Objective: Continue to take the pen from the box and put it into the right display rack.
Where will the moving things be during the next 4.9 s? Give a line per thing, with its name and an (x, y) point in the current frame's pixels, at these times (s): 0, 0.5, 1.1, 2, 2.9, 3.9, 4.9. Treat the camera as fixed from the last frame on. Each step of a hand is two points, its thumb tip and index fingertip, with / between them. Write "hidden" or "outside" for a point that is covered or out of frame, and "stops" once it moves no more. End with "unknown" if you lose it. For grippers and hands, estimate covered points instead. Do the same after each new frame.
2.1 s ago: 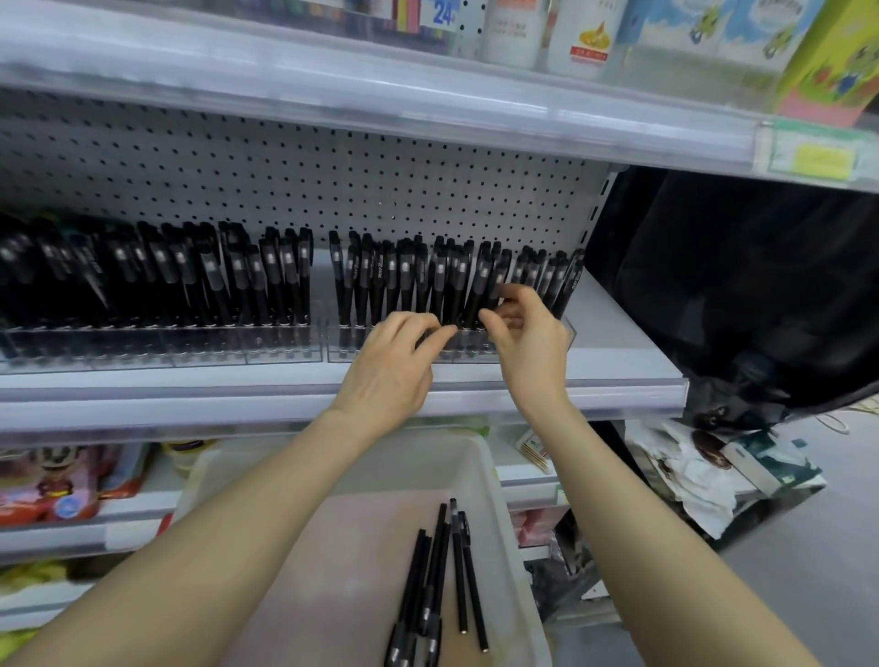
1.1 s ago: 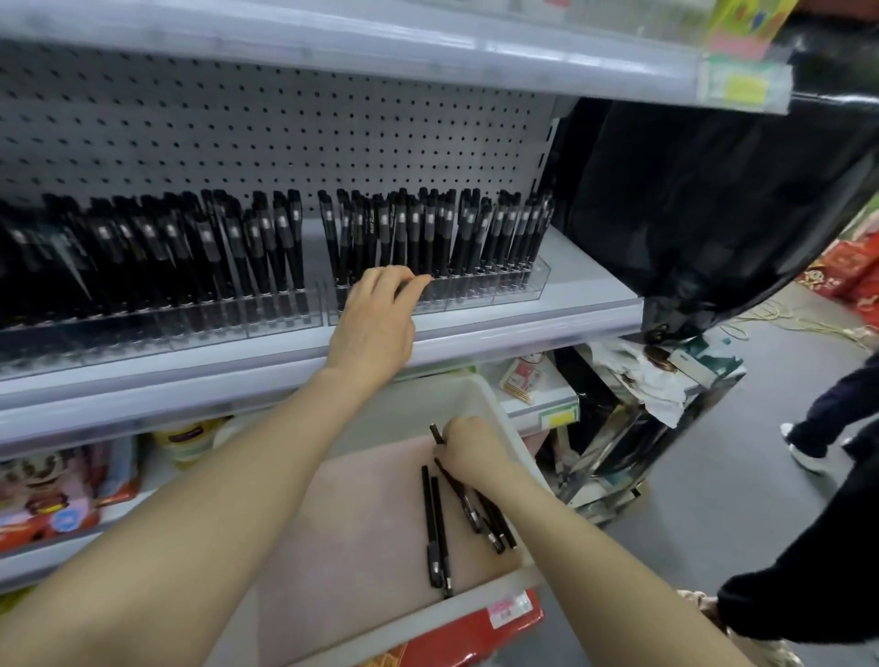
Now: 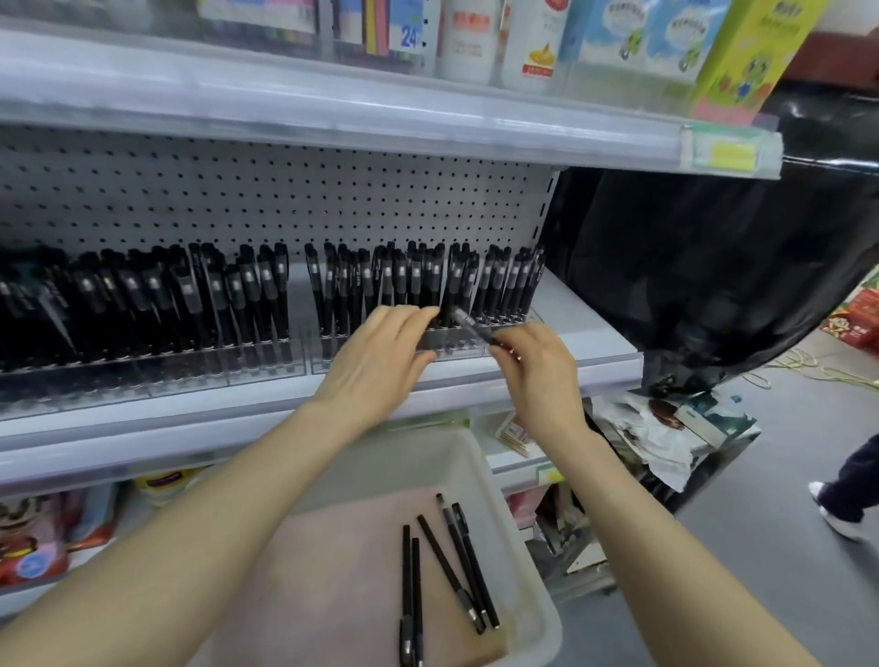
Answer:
black gel pen: (479, 331) (488, 276) hidden hidden hidden hidden hidden
black gel pen: (450, 572) (450, 572) (450, 572) (434, 419) (535, 278) (508, 289) hidden
left hand: (429, 354)/(428, 309) (395, 357)/(414, 324) (390, 358)/(412, 323) (411, 352)/(421, 328) (429, 350)/(430, 316) (402, 354)/(426, 321) (402, 358)/(426, 322)
right hand: (494, 345)/(492, 340) (479, 294)/(480, 299) (474, 338)/(482, 338) (455, 391)/(459, 400) (528, 297)/(527, 293) (487, 319)/(492, 311) (429, 560)/(420, 555)

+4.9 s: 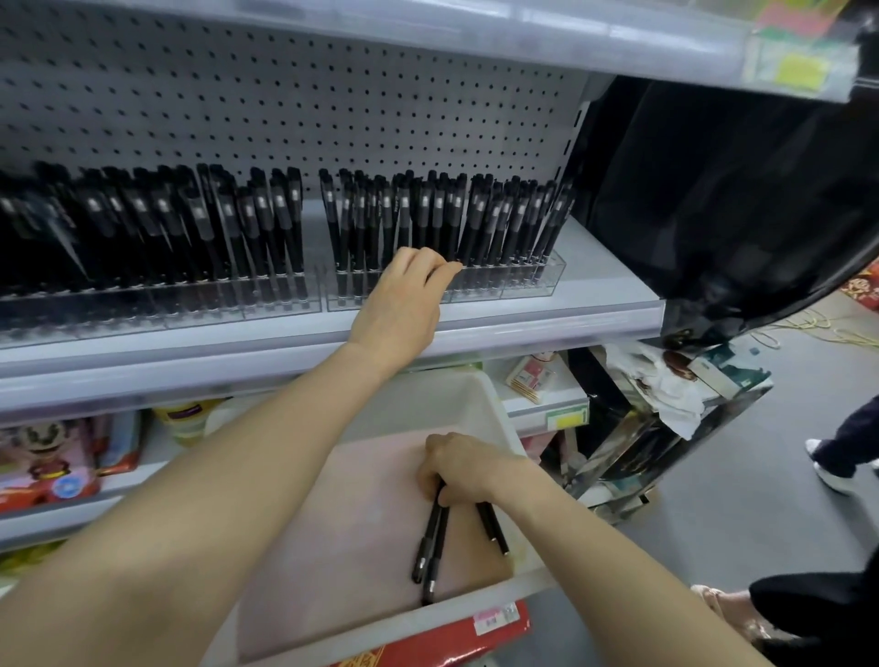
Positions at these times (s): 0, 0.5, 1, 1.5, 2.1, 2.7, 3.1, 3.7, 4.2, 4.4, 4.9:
black gel pen: (429, 534) (407, 507) (529, 263) (534, 219) (526, 224) hidden hidden hidden hidden hidden hidden
black gel pen: (435, 553) (435, 553) (435, 553) (435, 553) (435, 553) (435, 548) (408, 396) (494, 289) (524, 260) (515, 264) (581, 200)
left hand: (419, 298)/(445, 261) (416, 301)/(445, 263) (429, 293)/(461, 261) (427, 298)/(459, 262) (430, 299)/(460, 262) (398, 302)/(426, 265) (410, 289)/(429, 261) (460, 292)/(451, 289) (488, 273)/(482, 268) (494, 275)/(493, 252) (441, 289)/(458, 262)
right hand: (443, 493)/(433, 488) (439, 481)/(430, 471) (526, 269)/(519, 280) (531, 228)/(536, 250) (517, 257)/(525, 255) (460, 499)/(440, 498) (439, 427)/(435, 421) (480, 296)/(479, 278) (518, 270)/(522, 249) (517, 276)/(517, 269) (558, 219)/(560, 225)

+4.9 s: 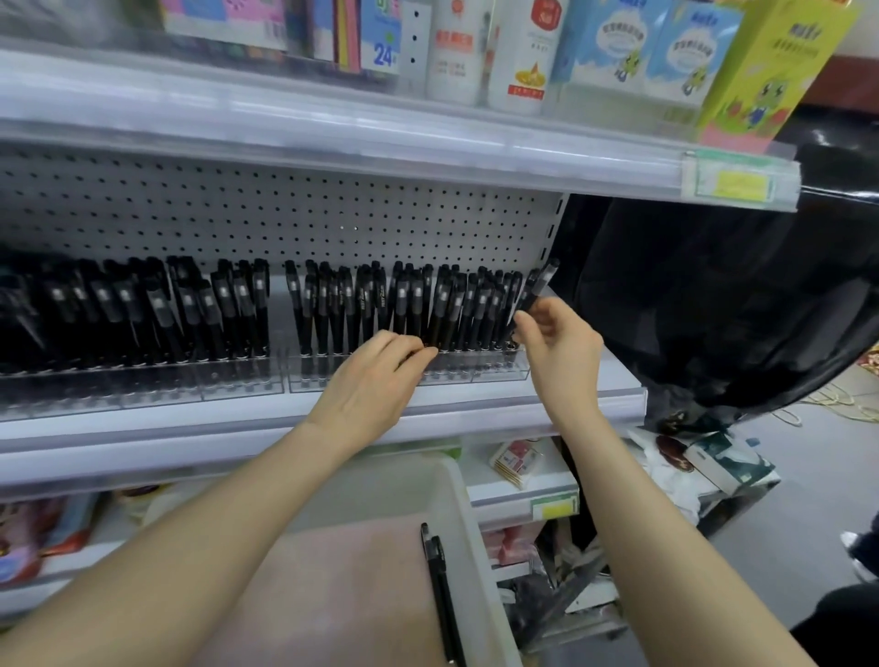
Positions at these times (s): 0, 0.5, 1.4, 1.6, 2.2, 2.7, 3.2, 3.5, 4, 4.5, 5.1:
black gel pen: (532, 300) (513, 310) hidden hidden hidden hidden hidden hidden hidden hidden hidden
black gel pen: (437, 591) (437, 591) (419, 596) (399, 584) (543, 360) (541, 300) (525, 311) hidden hidden hidden hidden
black gel pen: (448, 602) (448, 602) (448, 602) (448, 602) (448, 602) (448, 602) (448, 602) (448, 602) (448, 602) (392, 568) (525, 381)
left hand: (407, 373)/(425, 347) (396, 374)/(423, 345) (389, 377)/(417, 345) (387, 378)/(419, 346) (405, 377)/(427, 344) (406, 378)/(429, 344) (404, 377)/(429, 345) (403, 380)/(429, 345) (381, 386)/(406, 350) (379, 388)/(405, 349) (403, 383)/(430, 354)
right hand: (522, 310)/(524, 315) (502, 333)/(506, 339) (428, 548)/(422, 544) (415, 546)/(412, 545) (551, 349)/(552, 356) (550, 295)/(547, 298) (523, 321)/(523, 324) (519, 350)/(528, 347) (436, 510)/(438, 504) (426, 564)/(418, 576) (538, 357)/(545, 353)

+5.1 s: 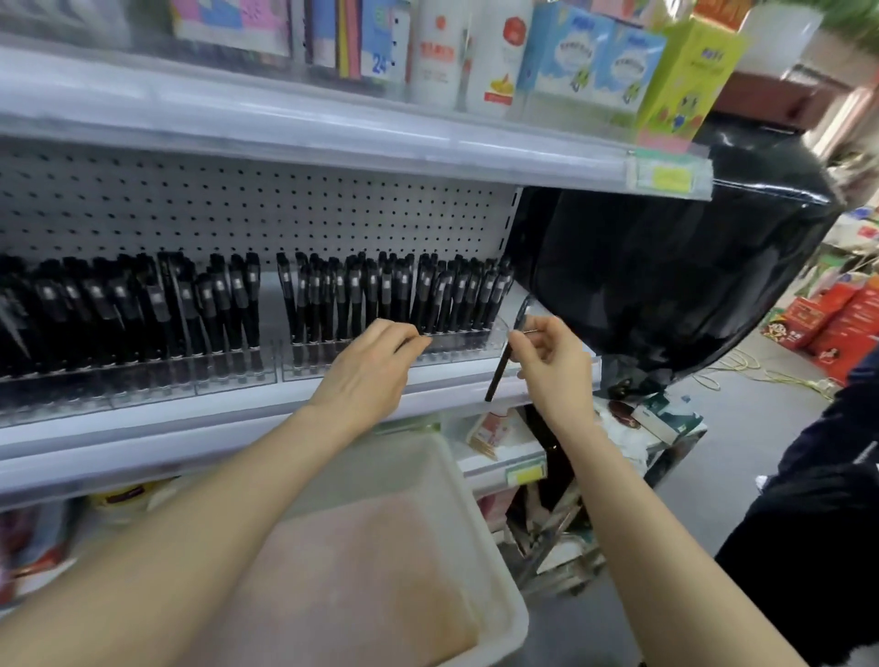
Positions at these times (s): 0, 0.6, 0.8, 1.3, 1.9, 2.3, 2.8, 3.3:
black gel pen: (507, 352) (514, 292) (508, 290) (502, 291) (504, 295) (504, 295) hidden hidden
left hand: (393, 365)/(417, 337) (404, 364)/(422, 331) (404, 365)/(424, 330) (401, 366)/(423, 330) (384, 365)/(399, 331) (381, 359)/(386, 328) (263, 387)/(271, 348) (109, 417)/(107, 362)
right hand: (515, 332)/(520, 328) (518, 290)/(521, 289) (511, 292)/(509, 288) (508, 299)/(509, 298) (498, 321)/(502, 317) (491, 326)/(498, 320) (390, 359)/(387, 347) (277, 390)/(285, 349)

